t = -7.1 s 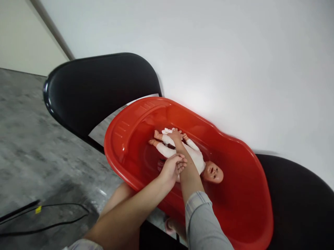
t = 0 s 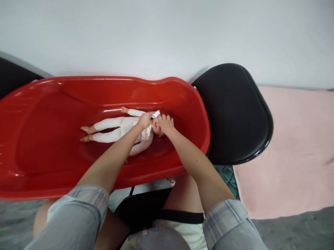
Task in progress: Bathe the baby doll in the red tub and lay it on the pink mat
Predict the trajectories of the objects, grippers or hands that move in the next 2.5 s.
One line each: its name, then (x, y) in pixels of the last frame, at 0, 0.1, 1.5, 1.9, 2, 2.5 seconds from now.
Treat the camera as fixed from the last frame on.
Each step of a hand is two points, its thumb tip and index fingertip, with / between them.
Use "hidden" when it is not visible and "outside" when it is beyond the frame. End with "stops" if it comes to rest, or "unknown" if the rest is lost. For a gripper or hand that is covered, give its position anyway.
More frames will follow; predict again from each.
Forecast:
baby doll with white body: (130, 128) (131, 128) (136, 125) (139, 134) (137, 134) (132, 130)
small white washcloth: (149, 126) (149, 127) (141, 147) (138, 126) (145, 121) (149, 124)
left hand: (155, 120)/(159, 115) (151, 121)/(155, 115) (141, 142)/(145, 140) (138, 114)/(136, 108) (146, 115)/(143, 108) (150, 124)/(150, 120)

